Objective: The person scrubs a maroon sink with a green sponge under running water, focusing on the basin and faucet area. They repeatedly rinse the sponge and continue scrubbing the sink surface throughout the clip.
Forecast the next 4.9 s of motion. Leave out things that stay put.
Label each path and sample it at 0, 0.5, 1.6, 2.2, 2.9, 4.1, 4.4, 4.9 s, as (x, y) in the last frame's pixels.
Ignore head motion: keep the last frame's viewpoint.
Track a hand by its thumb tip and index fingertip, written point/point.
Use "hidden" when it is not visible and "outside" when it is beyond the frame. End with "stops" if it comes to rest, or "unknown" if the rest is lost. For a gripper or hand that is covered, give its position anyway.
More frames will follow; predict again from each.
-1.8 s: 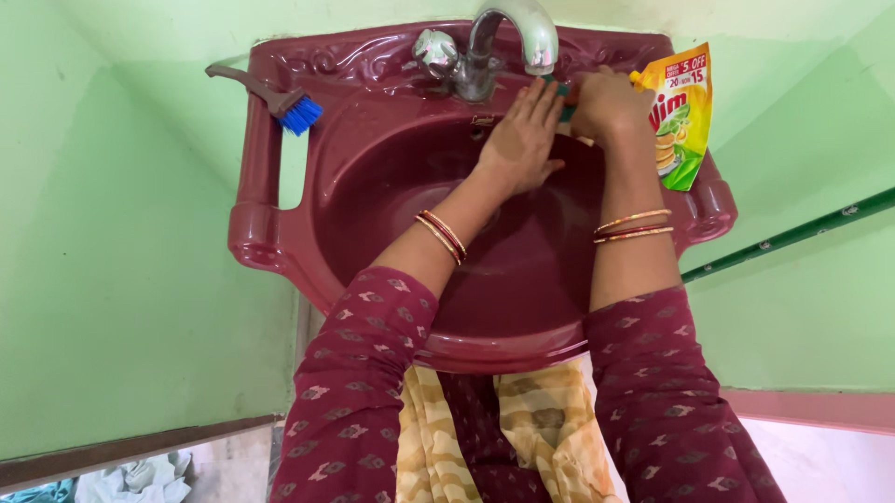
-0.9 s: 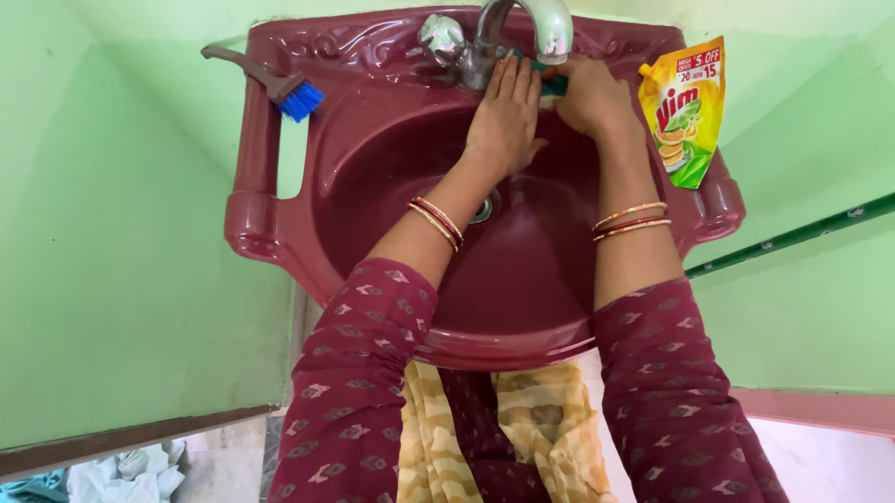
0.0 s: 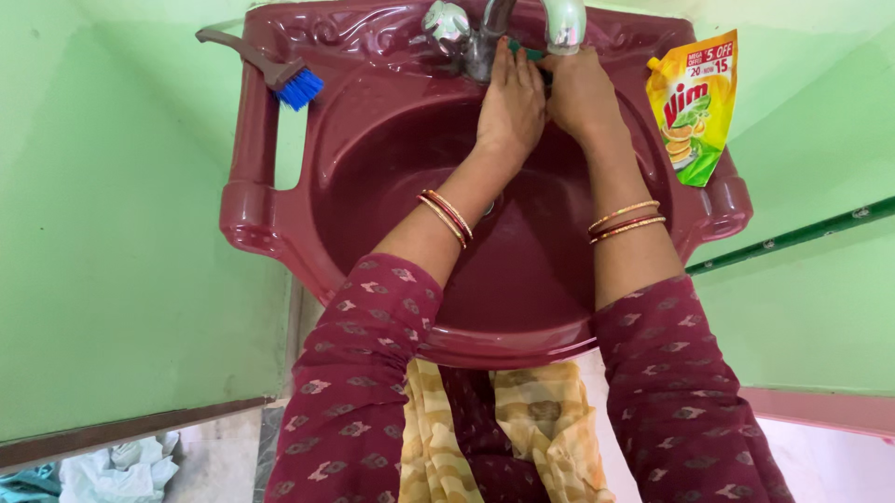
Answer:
green and yellow sponge: (538, 66) (577, 85) (564, 75) (616, 99) (649, 128) (607, 90) (552, 68) (557, 72)
left hand: (546, 108)/(531, 55) (581, 151)/(567, 71) (569, 133)/(552, 62) (615, 175)/(615, 95) (619, 145)/(644, 111) (604, 134)/(612, 98) (576, 118)/(564, 67) (556, 127)/(550, 62)
right hand: (552, 89)/(539, 62) (581, 103)/(578, 77) (571, 90)/(569, 67) (634, 122)/(624, 98) (651, 152)/(656, 119) (614, 96)/(624, 100) (570, 72)/(561, 64) (565, 92)/(563, 58)

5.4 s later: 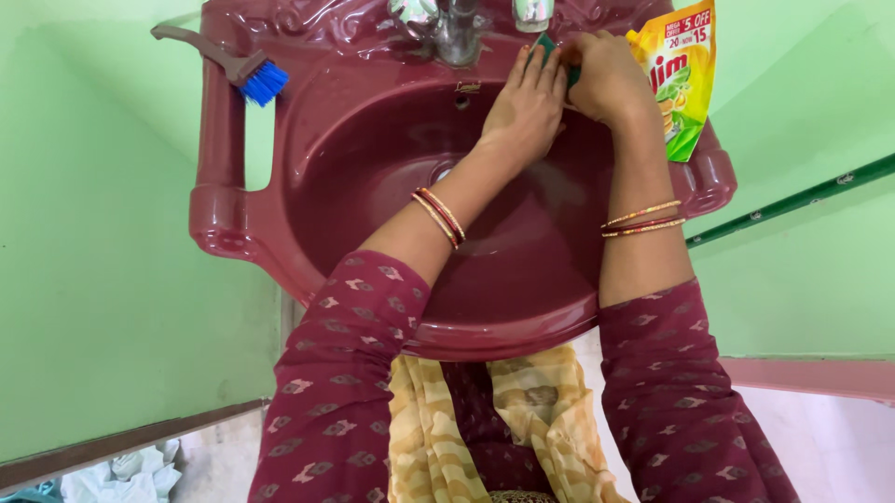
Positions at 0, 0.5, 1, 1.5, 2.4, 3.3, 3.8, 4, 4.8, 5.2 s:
green and yellow sponge: (562, 66) (511, 54) (556, 66) (518, 52) (556, 54) (590, 78) (621, 112) (630, 141) (611, 109) (553, 59)
left hand: (558, 123)/(559, 61) (514, 88)/(500, 34) (559, 127)/(552, 57) (521, 87)/(509, 37) (543, 103)/(539, 46) (566, 149)/(589, 86) (588, 148)/(614, 128) (596, 167)/(625, 145) (581, 130)/(597, 110) (542, 90)/(547, 58)
right hand: (569, 79)/(566, 54) (522, 77)/(510, 30) (555, 80)/(554, 44) (526, 70)/(515, 38) (568, 63)/(555, 43) (620, 85)/(602, 72) (636, 127)/(643, 125) (625, 160)/(650, 155) (598, 130)/(607, 120) (559, 89)/(560, 77)

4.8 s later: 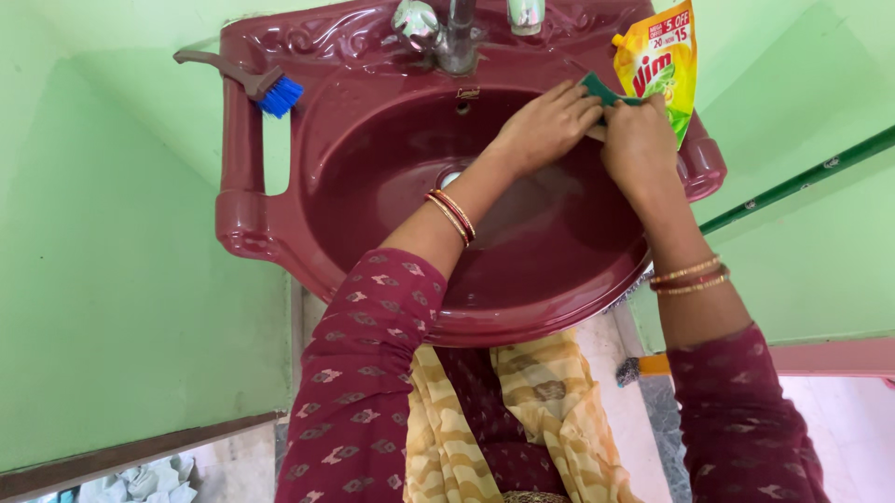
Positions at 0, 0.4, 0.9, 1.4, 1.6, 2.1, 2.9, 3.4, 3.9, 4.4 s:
green and yellow sponge: (607, 105) (550, 61) (508, 50) (519, 84) (517, 71) (506, 61) (504, 62) (503, 64) (502, 65) (513, 76)
left hand: (579, 126)/(594, 107) (541, 90)/(544, 61) (501, 79)/(497, 64) (520, 97)/(499, 79) (522, 89)/(502, 70) (494, 78)/(490, 41) (490, 76)/(490, 41) (486, 71)/(488, 44) (486, 71)/(491, 42) (492, 95)/(486, 81)
right hand: (595, 125)/(604, 115) (557, 89)/(558, 77) (531, 82)/(509, 55) (536, 92)/(520, 81) (530, 87)/(514, 67) (523, 76)/(506, 46) (518, 85)/(506, 51) (517, 88)/(504, 53) (513, 92)/(504, 49) (519, 85)/(505, 61)

